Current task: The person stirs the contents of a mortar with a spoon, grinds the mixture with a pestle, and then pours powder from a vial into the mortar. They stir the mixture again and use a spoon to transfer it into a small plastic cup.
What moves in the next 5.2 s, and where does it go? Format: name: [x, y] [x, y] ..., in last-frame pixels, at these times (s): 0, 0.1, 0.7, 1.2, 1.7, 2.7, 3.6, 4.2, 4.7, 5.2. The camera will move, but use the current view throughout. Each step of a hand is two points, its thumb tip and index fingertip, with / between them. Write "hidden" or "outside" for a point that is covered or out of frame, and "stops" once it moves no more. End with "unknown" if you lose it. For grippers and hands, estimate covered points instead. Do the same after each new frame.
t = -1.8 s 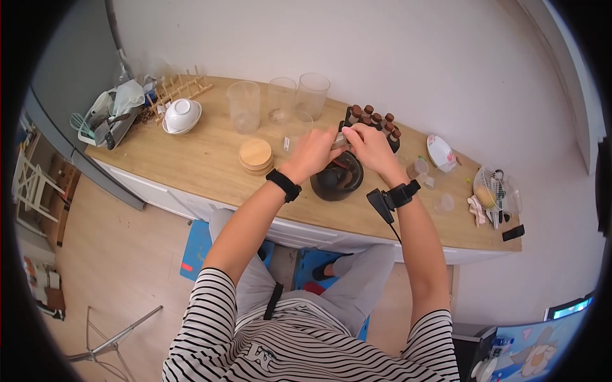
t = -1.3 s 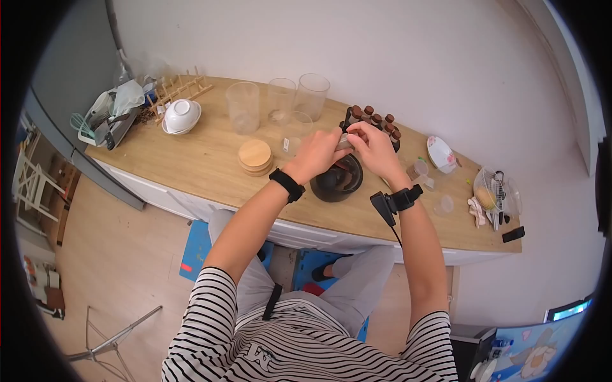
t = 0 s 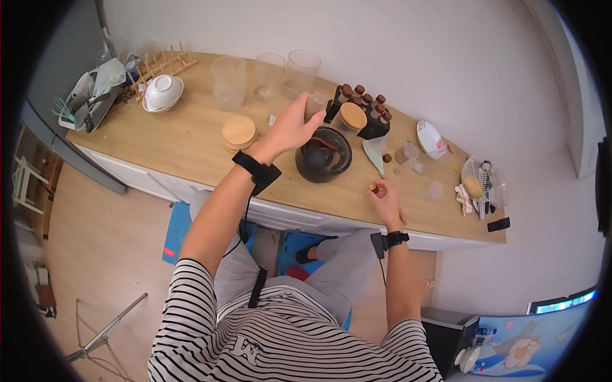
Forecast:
clear glass spice vial: [312, 107] [312, 108] [316, 109] [311, 111] [320, 146] hidden [324, 149] [327, 153] [330, 152] [333, 147]
black stone pestle: [318, 158] [318, 158] [318, 158] [329, 154] [385, 152] [383, 152] [387, 154] [381, 155] stops
left hand: [322, 112]/[315, 105] [321, 114]/[315, 108] [324, 116]/[315, 109] [320, 122]/[309, 108] [316, 157]/[315, 142] [308, 148]/[315, 144] [321, 148]/[324, 137] [330, 141]/[318, 133] [336, 139]/[321, 132] [337, 136]/[325, 125]
right hand: [368, 190]/[373, 182] [364, 194]/[371, 185] [354, 183]/[367, 166] [321, 157]/[332, 138] [362, 142]/[372, 138] [358, 142]/[370, 135] [358, 145]/[369, 137] [354, 148]/[366, 139] stops

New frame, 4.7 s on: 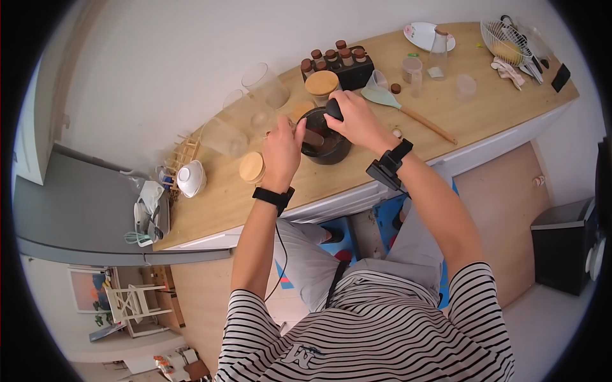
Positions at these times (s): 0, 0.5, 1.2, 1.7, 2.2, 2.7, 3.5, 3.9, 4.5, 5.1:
left hand: [304, 122]/[288, 127] [301, 120]/[286, 120] [307, 126]/[292, 122] [287, 118]/[279, 131] [288, 117]/[281, 131] [289, 116]/[281, 129] [291, 113]/[283, 127] [294, 117]/[285, 129] [310, 131]/[301, 121] [301, 148]/[305, 134]
right hand: [326, 116]/[332, 100] [329, 116]/[335, 101] [328, 112]/[336, 97] [327, 109]/[336, 95] [328, 109]/[337, 95] [324, 108]/[334, 95] [325, 112]/[334, 98] [325, 116]/[332, 99] [327, 119]/[332, 102] [336, 127]/[336, 107]

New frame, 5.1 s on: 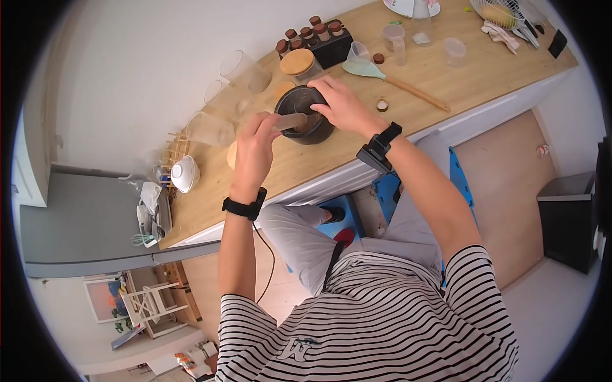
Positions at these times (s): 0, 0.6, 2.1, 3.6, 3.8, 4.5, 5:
clear glass spice vial: [287, 121] [277, 122] [278, 109] [275, 128] stops
left hand: [277, 132]/[279, 117] [267, 133]/[261, 119] [260, 93]/[253, 104] [269, 122]/[260, 120] [269, 125]/[260, 122] [267, 131]/[263, 118] [266, 134]/[264, 122]
right hand: [313, 105]/[310, 85] [313, 104]/[310, 85] [308, 100]/[307, 83] [314, 108]/[311, 86] [315, 108]/[310, 86] [311, 113]/[310, 82] [379, 89]/[382, 75]

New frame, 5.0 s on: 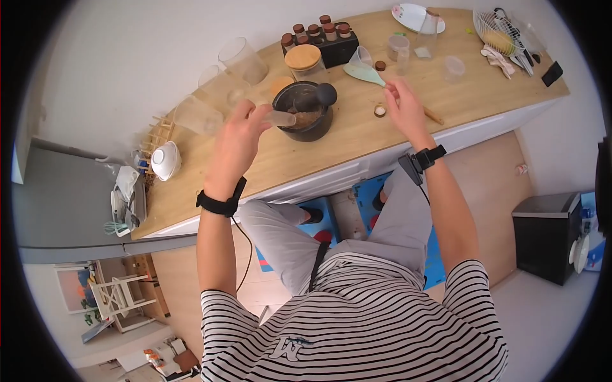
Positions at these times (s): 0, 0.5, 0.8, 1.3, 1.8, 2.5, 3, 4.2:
clear glass spice vial: [277, 118] [269, 124] [265, 116] [287, 115] [286, 129] [295, 134] [311, 150] [318, 161]
brown vial cap: [380, 111] [378, 112] [377, 102] [290, 79] [274, 109] [296, 114] [313, 134] [332, 153]
left hand: [269, 124]/[270, 111] [263, 132]/[261, 118] [255, 129]/[252, 122] [268, 135]/[282, 132] [275, 140]/[293, 135] [302, 147]/[294, 144] [318, 165]/[308, 163] [296, 167]/[289, 166]
right hand: [383, 95]/[387, 82] [375, 120]/[380, 105] [373, 106]/[376, 94] [297, 81]/[292, 69] [284, 108]/[278, 97] [310, 117]/[297, 106] [316, 142]/[320, 132] [337, 160]/[332, 144]

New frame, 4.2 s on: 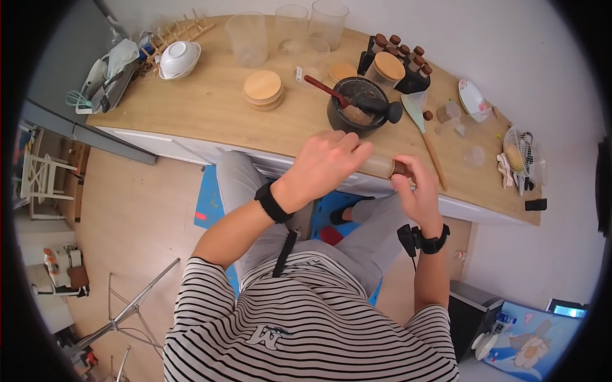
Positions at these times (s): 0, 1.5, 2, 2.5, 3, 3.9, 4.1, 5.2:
clear glass spice vial: [377, 166] [377, 155] [465, 82] [407, 53] [408, 59] hidden hidden hidden
brown vial cap: [401, 170] [400, 154] [465, 70] [419, 46] [415, 51] hidden hidden hidden
black stone pestle: [382, 109] [382, 109] [382, 109] [382, 109] [382, 109] [376, 103] [376, 104] [367, 105]
dark red wooden spoon: [327, 90] [327, 90] [327, 90] [327, 90] [332, 95] [333, 81] [325, 85] [346, 94]
left hand: [353, 158]/[352, 154] [360, 161]/[359, 148] [340, 140]/[337, 123] [314, 138]/[310, 128] [314, 91]/[318, 74] [317, 77]/[314, 77] [306, 83]/[304, 83] [323, 110]/[316, 112]
right hand: [391, 176]/[393, 160] [393, 157]/[393, 147] [459, 70]/[466, 66] [414, 46]/[419, 40] [404, 54]/[410, 51] [384, 101]/[397, 94] [385, 101]/[397, 93] [372, 83]/[378, 84]

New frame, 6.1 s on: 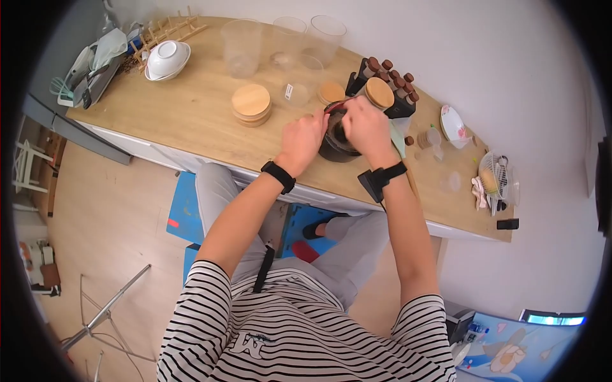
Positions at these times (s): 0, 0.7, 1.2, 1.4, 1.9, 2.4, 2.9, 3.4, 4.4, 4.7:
black stone pestle: [342, 131] [337, 120] [343, 130] [351, 115] [338, 125] [338, 134] [347, 137] [356, 139] [340, 130] [354, 135]
right hand: [347, 112]/[350, 110] [348, 105]/[351, 103] [354, 115]/[355, 107] [361, 106]/[362, 99] [344, 112]/[346, 109] [344, 117]/[347, 113] [333, 122]/[336, 121] [363, 118]/[365, 116] [342, 120]/[345, 117] [362, 112]/[362, 114]

